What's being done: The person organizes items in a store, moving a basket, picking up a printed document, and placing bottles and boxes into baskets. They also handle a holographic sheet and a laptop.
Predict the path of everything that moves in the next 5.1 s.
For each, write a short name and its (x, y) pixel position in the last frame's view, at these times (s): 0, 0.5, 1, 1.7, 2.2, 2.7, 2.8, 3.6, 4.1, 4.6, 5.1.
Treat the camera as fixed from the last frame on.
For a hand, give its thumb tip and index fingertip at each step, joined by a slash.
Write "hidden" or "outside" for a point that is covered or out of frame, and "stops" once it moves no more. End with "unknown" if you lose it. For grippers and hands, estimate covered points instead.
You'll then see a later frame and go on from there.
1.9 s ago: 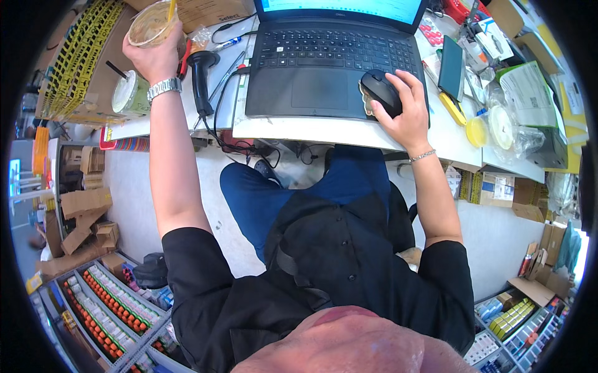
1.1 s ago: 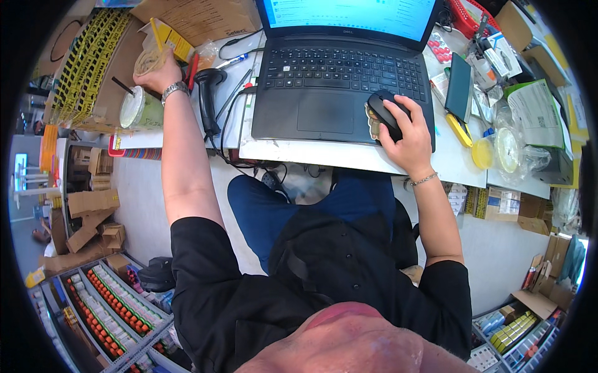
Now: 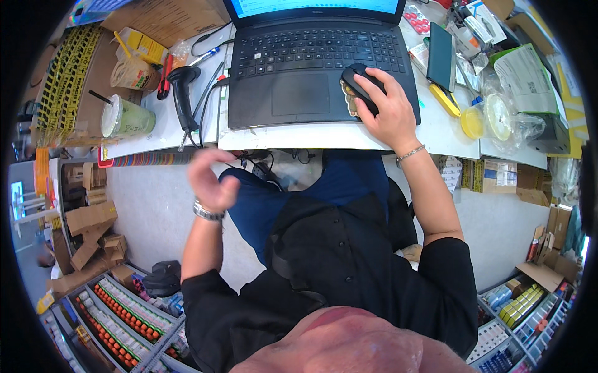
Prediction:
left hand: (236, 179)/(213, 154) (279, 222)/(273, 214) (281, 217)/(276, 210) stops

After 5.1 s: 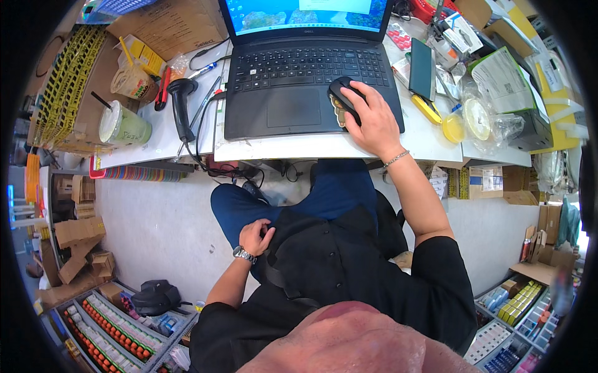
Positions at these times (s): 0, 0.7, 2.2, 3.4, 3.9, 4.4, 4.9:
left hand: (272, 229)/(268, 223) (266, 227)/(262, 222) (81, 250)/(83, 250) (51, 153)/(52, 154) (57, 138)/(58, 139) (52, 127)/(52, 131) (40, 163)/(39, 169)
right hand: (352, 113)/(347, 90) (368, 110)/(376, 83) (101, 197)/(101, 188) (79, 114)/(83, 110) (69, 98)/(71, 94) (83, 81)/(86, 80) (60, 94)/(61, 93)

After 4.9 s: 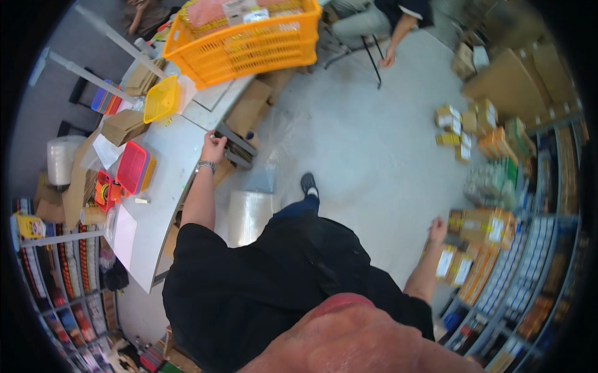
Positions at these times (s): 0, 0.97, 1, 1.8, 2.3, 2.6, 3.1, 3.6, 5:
small cardboard parcel with yellow fragile tape: hidden (243, 25) (243, 25) (243, 25) (243, 25) (243, 25) (243, 25) (253, 49) (246, 51)
left hand: (224, 139)/(211, 132) (220, 68)/(204, 68) (223, 68)/(206, 68) (241, 72)/(227, 75) (250, 69)/(237, 74) (254, 68)/(241, 72) (261, 69)/(243, 74) (249, 72)/(234, 80) (251, 81)/(233, 67)
right hand: (432, 219)/(435, 217) (321, 6)/(317, 12) (321, 6)/(317, 11) (310, 5)/(307, 3) outside (290, 3)/(286, 3) (281, 10)/(276, 12) (328, 28)/(327, 26) (381, 79)/(385, 75)

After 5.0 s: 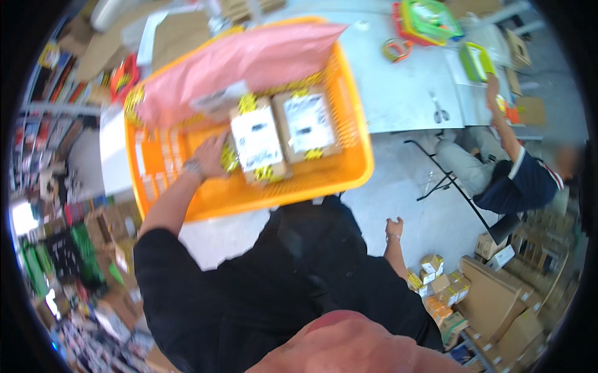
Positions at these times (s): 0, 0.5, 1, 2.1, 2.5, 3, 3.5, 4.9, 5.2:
small cardboard parcel with yellow fragile tape: (227, 155) (266, 108) (321, 93) (287, 106) (287, 112) (287, 119) (298, 110) (264, 105) (264, 105)
left hand: (226, 173)/(225, 130) (231, 158)/(213, 83) (311, 134)/(291, 105) (301, 146)/(269, 124) unknown
right hand: (390, 221)/(401, 219) (392, 170)/(402, 163) (392, 33)/(390, 20) outside outside outside outside (408, 189)/(414, 174) (384, 195)/(389, 184)

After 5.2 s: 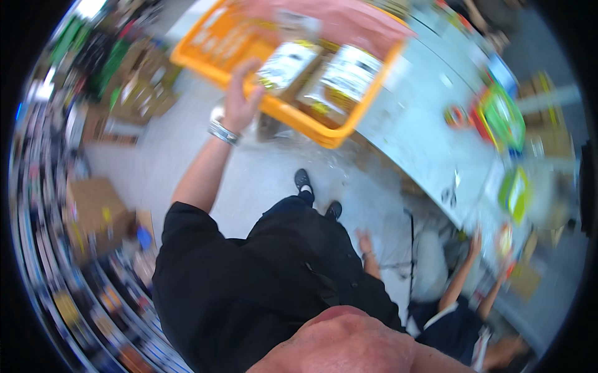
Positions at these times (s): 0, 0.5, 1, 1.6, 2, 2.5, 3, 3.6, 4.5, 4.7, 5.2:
left hand: (268, 91)/(259, 68) (259, 229)/(249, 230) (206, 220)/(214, 219) (144, 161)/(146, 165) (135, 113)/(136, 115) (141, 54)/(143, 55) outside outside outside (128, 1)/(130, 2) (111, 19)/(113, 19)
right hand: (365, 230)/(376, 228) (351, 185)/(365, 178) (226, 181)/(238, 169) (167, 106)/(175, 103) (167, 87)/(173, 85) (160, 40)/(164, 40) outside outside (145, 5)/(147, 5) (134, 14)/(136, 14) (118, 31)/(119, 31)

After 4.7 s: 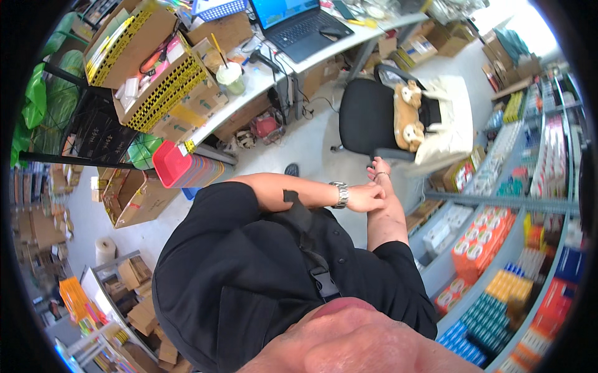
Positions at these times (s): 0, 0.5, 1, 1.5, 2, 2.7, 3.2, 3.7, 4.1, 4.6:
left hand: (385, 205)/(383, 202) (361, 80)/(362, 86) (323, 21)/(321, 24) (327, 12)/(324, 15) (327, 13)/(323, 15) (332, 12)/(327, 13) stops
right hand: (377, 160)/(376, 162) (373, 79)/(373, 83) outside outside outside outside outside outside outside outside

